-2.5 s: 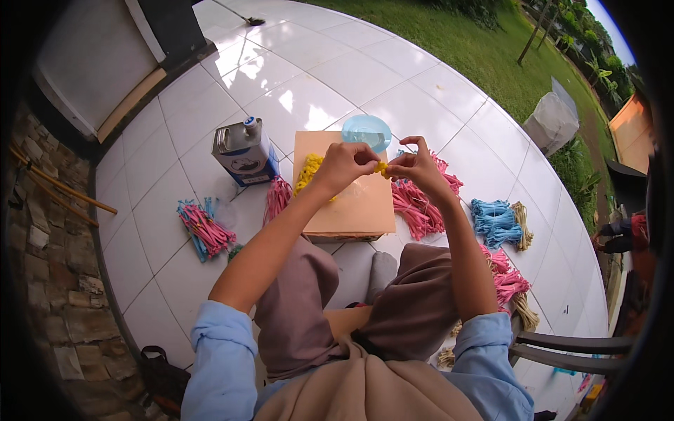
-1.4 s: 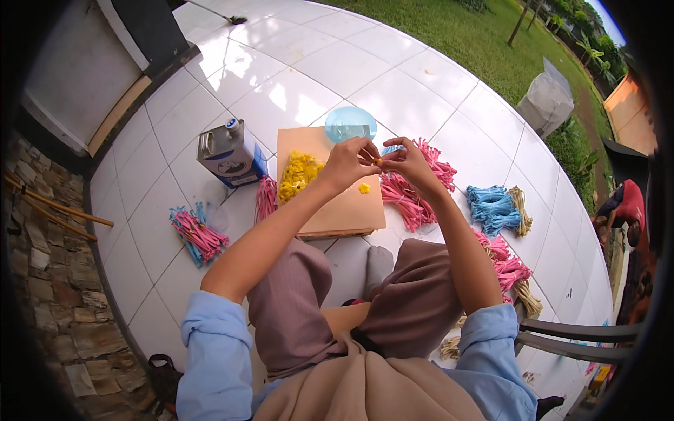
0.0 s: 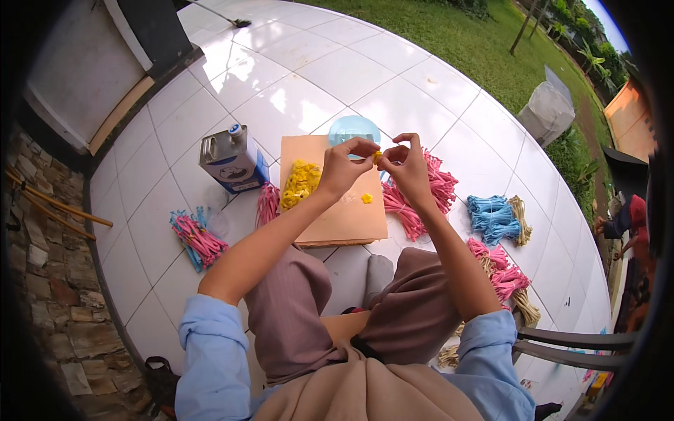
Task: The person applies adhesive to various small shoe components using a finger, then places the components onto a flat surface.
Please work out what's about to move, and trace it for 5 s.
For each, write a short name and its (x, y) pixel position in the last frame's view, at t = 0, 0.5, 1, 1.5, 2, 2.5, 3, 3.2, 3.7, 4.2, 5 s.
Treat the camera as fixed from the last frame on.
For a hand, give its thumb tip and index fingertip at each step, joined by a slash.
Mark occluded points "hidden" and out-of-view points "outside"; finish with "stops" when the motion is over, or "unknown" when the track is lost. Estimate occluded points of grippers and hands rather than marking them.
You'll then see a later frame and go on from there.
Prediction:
bag of yellow flower pieces: (300, 183) (300, 183) (300, 183) (300, 183) (300, 183) (300, 183) (298, 200) (303, 197) (300, 189) stops
yellow flower piece: (379, 157) (379, 138) (368, 177) stops
yellow flower piece: (376, 155) (340, 130) (345, 144) (357, 149) (370, 155) (363, 179) (360, 194) stops
yellow flower piece: hidden hidden hidden hidden hidden hidden hidden (335, 188) (349, 183) (359, 151) (358, 160)
left hand: (375, 157)/(377, 150) (337, 132)/(335, 123) (343, 145)/(343, 138) (368, 140)/(361, 139) (364, 151)/(348, 147) (349, 168)/(353, 166) (316, 177)/(310, 170) (323, 180)/(316, 175) (337, 159)/(332, 154) (368, 159)/(361, 142) (369, 168)/(365, 155)
right hand: (381, 157)/(396, 142) (383, 139)/(401, 135) (370, 147)/(383, 134) (359, 159)/(380, 132) (381, 153)/(390, 137) (362, 181)/(368, 161) (348, 180)/(349, 165) (342, 180)/(343, 168) (357, 179)/(365, 159) (370, 149)/(387, 132) (371, 161)/(381, 143)

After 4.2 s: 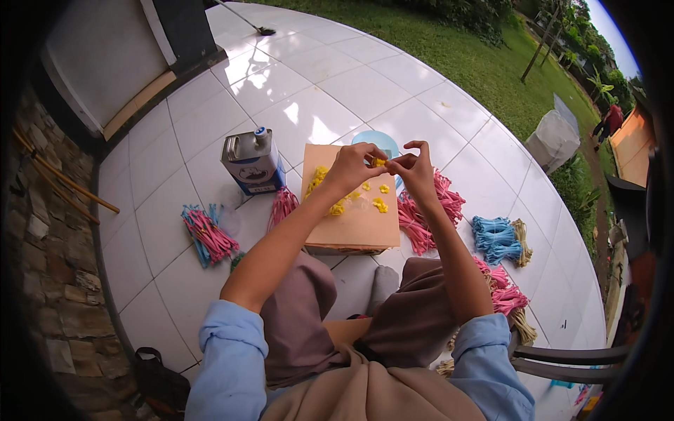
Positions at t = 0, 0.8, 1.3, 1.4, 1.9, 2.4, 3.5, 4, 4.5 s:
bag of yellow flower pieces: (326, 191) (326, 191) (326, 191) (326, 191) (326, 191) (330, 193) (251, 223) stops
clear plastic bag: hidden hidden hidden hidden hidden hidden (232, 204) (218, 192) (297, 147)
left hand: (388, 170)/(382, 155) (387, 180)/(384, 167) (385, 164)/(387, 158) (386, 161)/(388, 155) (372, 193)/(374, 192) (342, 177)/(345, 172) (234, 205)/(229, 199) (219, 199)/(214, 193) (291, 163)/(292, 152)
right hand: (390, 162)/(406, 148) (390, 173)/(398, 158) (392, 163)/(408, 150) (391, 162)/(409, 150) (393, 190)/(402, 173) (366, 193)/(377, 173) (243, 205)/(236, 194) (234, 206)/(226, 188) (321, 153)/(315, 121)

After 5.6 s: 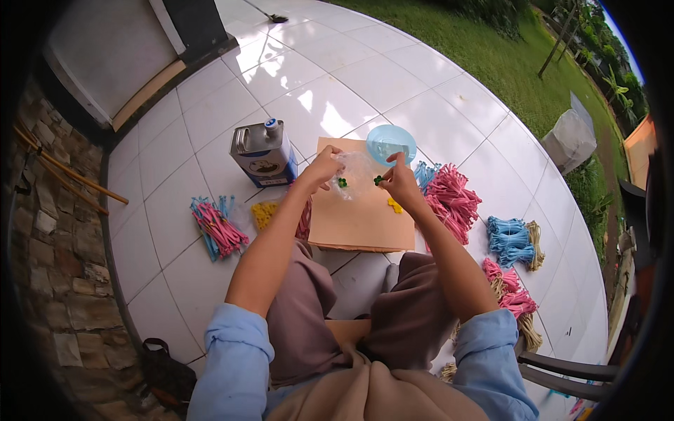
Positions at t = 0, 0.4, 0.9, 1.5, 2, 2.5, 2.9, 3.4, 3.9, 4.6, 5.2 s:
clear plastic bag: (353, 175) (346, 177) (338, 160) (331, 164) (346, 176) (330, 148) stops
green flower piece: (378, 180) (369, 194) stops
green flower piece: hidden hidden hidden (351, 167) (368, 164) (370, 167) (355, 159) (356, 173) stops
green flower piece: hidden hidden hidden hidden hidden (372, 171) (378, 177) (372, 183) (366, 189) (348, 201) (348, 201)
left hand: (342, 164)/(338, 154) (337, 181)/(334, 155) (335, 167)/(330, 144) (329, 164)/(320, 147) (348, 162)/(351, 151) (363, 165)/(365, 159) (351, 160)/(354, 157) (357, 192)/(355, 185) (364, 181)/(362, 182) (368, 178)/(367, 172) (354, 200)/(353, 196)
right hand: (379, 179)/(390, 158) (375, 168)/(377, 150) (344, 177)/(349, 153) (359, 167)/(370, 149) (375, 164)/(386, 148) (379, 167)/(386, 150) (383, 174)/(390, 157) (374, 192)/(379, 173) (372, 187)/(375, 167) (371, 182)/(377, 161) (379, 202)/(379, 182)

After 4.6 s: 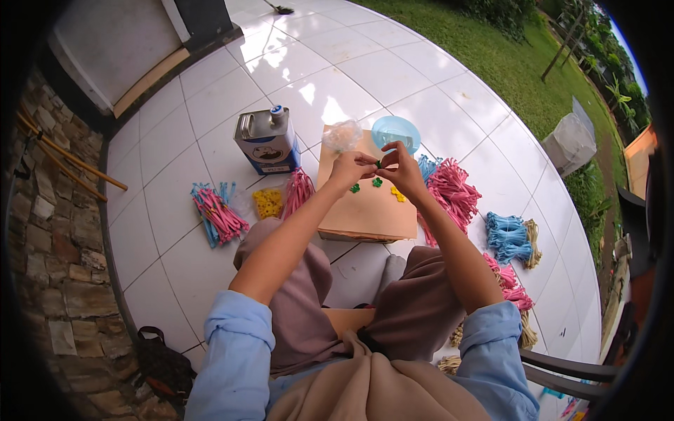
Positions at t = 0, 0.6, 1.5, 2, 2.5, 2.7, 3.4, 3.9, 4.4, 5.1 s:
clear plastic bag: (342, 136) (342, 136) (306, 130) (244, 211) stops
green flower piece: (365, 162) (365, 162) (365, 162) (365, 162) (365, 162) (365, 162) (368, 148) (370, 139) (375, 134) (354, 165)
green flower piece: (378, 165) hidden hidden (364, 193) stops
green flower piece: (378, 165) hidden hidden (377, 197) stops
left hand: (376, 167)/(375, 162) (360, 189)/(360, 185) (309, 141)/(307, 139) (252, 225)/(246, 218) (295, 143)/(291, 138) (358, 140)/(355, 138) (366, 162)/(365, 156) (367, 141)/(369, 137) (370, 136)/(363, 133) (349, 163)/(346, 160)
right hand: (379, 171)/(386, 151) (385, 191)/(386, 172) (320, 141)/(327, 118) (266, 220)/(259, 205) (307, 150)/(301, 141) (395, 136)/(393, 127) (385, 159)/(387, 146) (388, 150)/(385, 136) (394, 145)/(381, 135) (390, 160)/(391, 147)

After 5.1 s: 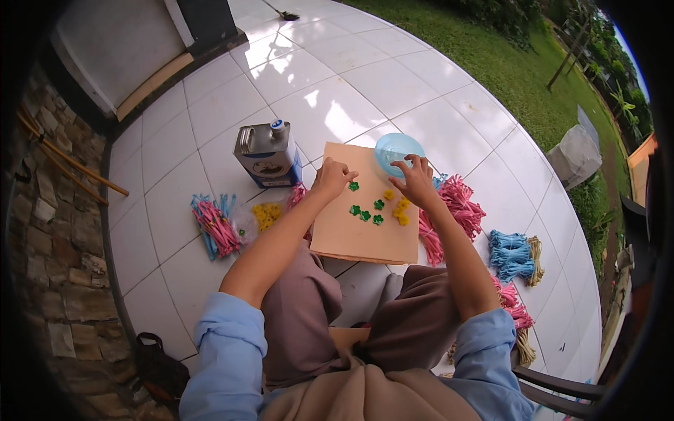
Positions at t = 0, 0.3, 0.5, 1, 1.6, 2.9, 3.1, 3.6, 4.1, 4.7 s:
green flower piece: (378, 204) (378, 204) (378, 204) (378, 204) (378, 204) (370, 174) (371, 172) (373, 167) (370, 184) (370, 183)
green flower piece: (355, 209) (355, 209) (358, 211) (363, 181) (365, 170) hidden hidden hidden hidden (340, 178)
green flower piece: (378, 219) (378, 219) (378, 219) (378, 219) (378, 219) (378, 219) (378, 219) (378, 219) (378, 219) (391, 172)
left hand: (351, 181)/(349, 178) (355, 211)/(355, 201) (353, 210)/(353, 204) (359, 180)/(358, 177) (361, 170)/(360, 170) (367, 174)/(365, 171) (367, 174)/(366, 169) (369, 168)/(370, 164) (367, 179)/(369, 176) (385, 174)/(384, 174)
right hand: (394, 180)/(396, 165) (394, 180)/(396, 165) (392, 180)/(394, 165) (394, 174)/(389, 164) (389, 176)/(375, 167) (407, 175)/(397, 166) (407, 171)/(395, 162) (394, 174)/(379, 168) (385, 207)/(382, 192) (392, 174)/(402, 159)

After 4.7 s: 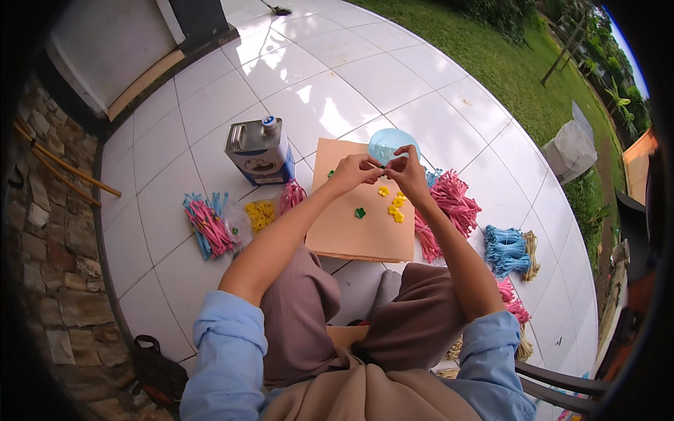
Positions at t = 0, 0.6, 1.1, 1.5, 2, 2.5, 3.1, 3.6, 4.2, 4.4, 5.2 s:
yellow flower piece: (383, 192) (383, 192) (383, 192) (383, 192) (383, 192) (383, 192) (383, 192) (383, 192) (383, 192) (383, 192) (369, 170)
green flower piece: (359, 213) (359, 213) (359, 213) (359, 213) (359, 213) (362, 195) (366, 173) (365, 164) (349, 201) (343, 205) (342, 206)
green flower piece: (384, 168) (365, 159) (370, 158) (369, 157) (361, 199) stops
left hand: (378, 170)/(377, 169) (363, 162)/(362, 158) (365, 158)/(366, 154) (363, 157)/(366, 154) (359, 193)/(361, 186) (358, 217)/(362, 209) (361, 173)/(361, 170) (360, 162)/(361, 161) (347, 196)/(347, 192) (339, 199)/(340, 196) (363, 169)/(363, 166)
right hand: (385, 170)/(395, 154) (402, 170)/(389, 160) (391, 166)/(375, 157) (390, 166)/(376, 160) (400, 174)/(397, 163) (386, 178)/(387, 161) (390, 174)/(387, 159) (385, 173)/(369, 163) (390, 184)/(386, 173) (388, 187)/(382, 177) (388, 173)/(392, 159)

